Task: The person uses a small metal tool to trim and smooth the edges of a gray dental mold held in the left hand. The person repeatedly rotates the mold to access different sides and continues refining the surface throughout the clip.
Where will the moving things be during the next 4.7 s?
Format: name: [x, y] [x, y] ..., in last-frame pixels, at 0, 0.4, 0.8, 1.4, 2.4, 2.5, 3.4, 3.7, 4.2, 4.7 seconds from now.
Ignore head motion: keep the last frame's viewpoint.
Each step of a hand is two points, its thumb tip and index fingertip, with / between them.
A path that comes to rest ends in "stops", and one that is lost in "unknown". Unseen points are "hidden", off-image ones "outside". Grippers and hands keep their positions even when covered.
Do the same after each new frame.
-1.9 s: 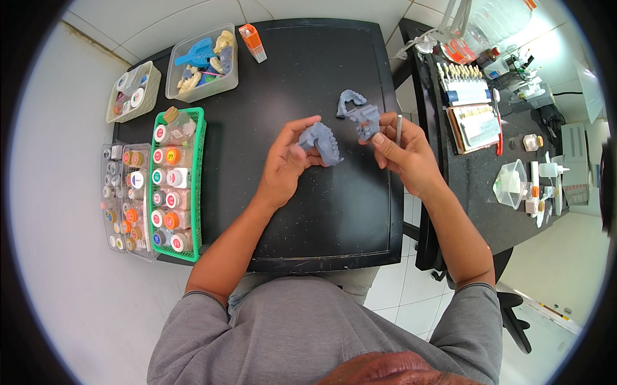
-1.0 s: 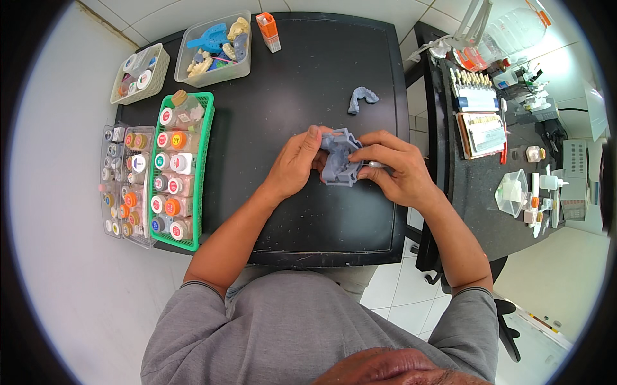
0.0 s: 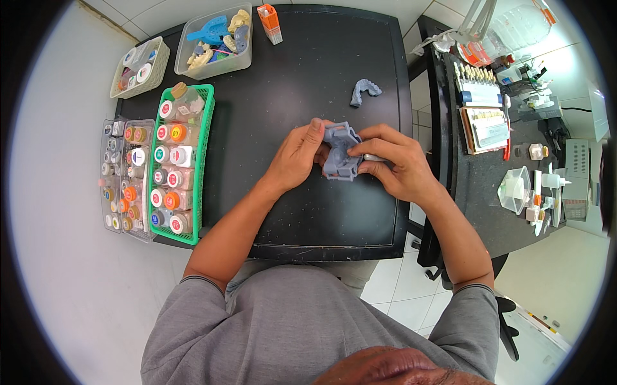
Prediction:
gray upper dental mold: [331, 139] [336, 138] [344, 133] [343, 138] [345, 123] [346, 123] [342, 132] stops
gray lower dental mold with posts: [343, 156] [347, 157] [349, 155] [340, 159] [342, 144] [344, 145] [352, 146] [352, 148] [350, 148] [348, 153]
small metal carving tool: [373, 158] [377, 157] [376, 150] [387, 146] [386, 141] [390, 141] [404, 131] [403, 132] [397, 129] [382, 134]
left hand: [316, 118]/[345, 135] [324, 125]/[337, 135] [354, 182]/[351, 126] [352, 184]/[346, 125] [333, 152]/[333, 111] [333, 154]/[333, 112] [345, 162]/[350, 112] [346, 163]/[355, 113] [348, 166]/[336, 127] [346, 167]/[344, 132]
right hand: [358, 168]/[355, 153] [359, 170]/[364, 139] [356, 172]/[361, 124] [353, 177]/[362, 132] [353, 170]/[365, 125] [355, 168]/[367, 124] [371, 143]/[368, 131] [370, 143]/[367, 133] [369, 145]/[367, 118] [367, 150]/[357, 117]

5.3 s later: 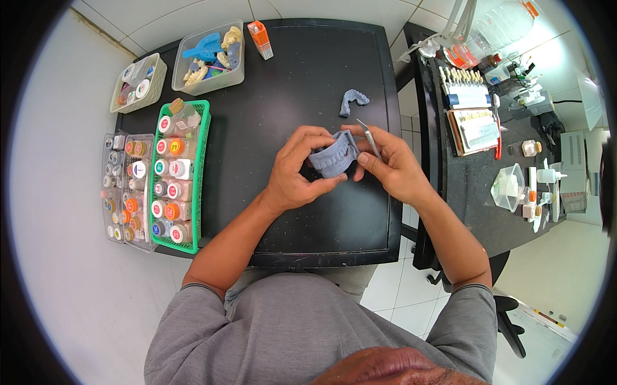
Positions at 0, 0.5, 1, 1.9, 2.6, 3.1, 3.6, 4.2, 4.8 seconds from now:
gray upper dental mold: [331, 150] [331, 150] [331, 147] [331, 145] [333, 145] [341, 145] [343, 149] [341, 146] [337, 151]
small metal carving tool: [371, 141] [369, 142] [369, 141] [373, 140] [374, 142] [372, 147] [371, 154] [380, 149] [380, 153]
right hand: [359, 158]/[344, 130] [357, 160]/[344, 130] [357, 159]/[346, 130] [354, 160]/[348, 128] [353, 162]/[349, 128] [348, 174]/[349, 136] [343, 183]/[349, 138] [343, 181]/[353, 135] [345, 178]/[351, 142]

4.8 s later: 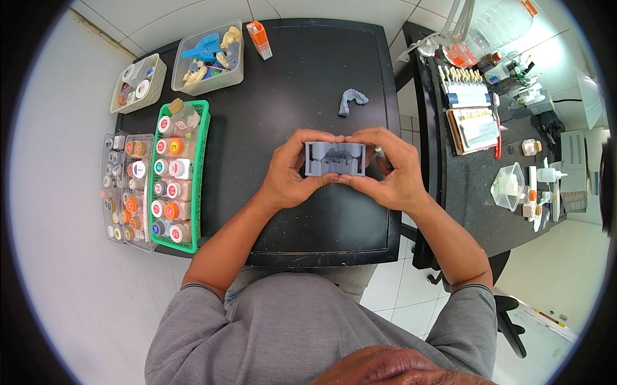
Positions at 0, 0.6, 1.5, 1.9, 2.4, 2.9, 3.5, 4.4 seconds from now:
gray upper dental mold: [335, 150] [333, 152] [335, 143] [331, 146] [333, 141] [334, 144] [331, 140] [306, 120]
gray lower dental mold with posts: [335, 168] [333, 167] [345, 152] [343, 153] [345, 149] [346, 146] [346, 139] [362, 139]
small metal carving tool: [379, 152] [376, 156] [387, 141] [385, 135] [383, 128] [374, 127] [380, 120] [388, 113]
left hand: [339, 179]/[333, 138] [340, 170]/[331, 140] [337, 179]/[329, 135] [338, 174]/[327, 125] [335, 179]/[334, 116] [340, 181]/[338, 122] [342, 181]/[332, 113] [324, 144]/[301, 95]
right hand: [344, 178]/[349, 141] [344, 176]/[348, 139] [357, 155]/[359, 118] [355, 151]/[366, 138] [351, 145]/[360, 130] [351, 142]/[358, 129] [351, 141]/[351, 124] [359, 138]/[363, 126]

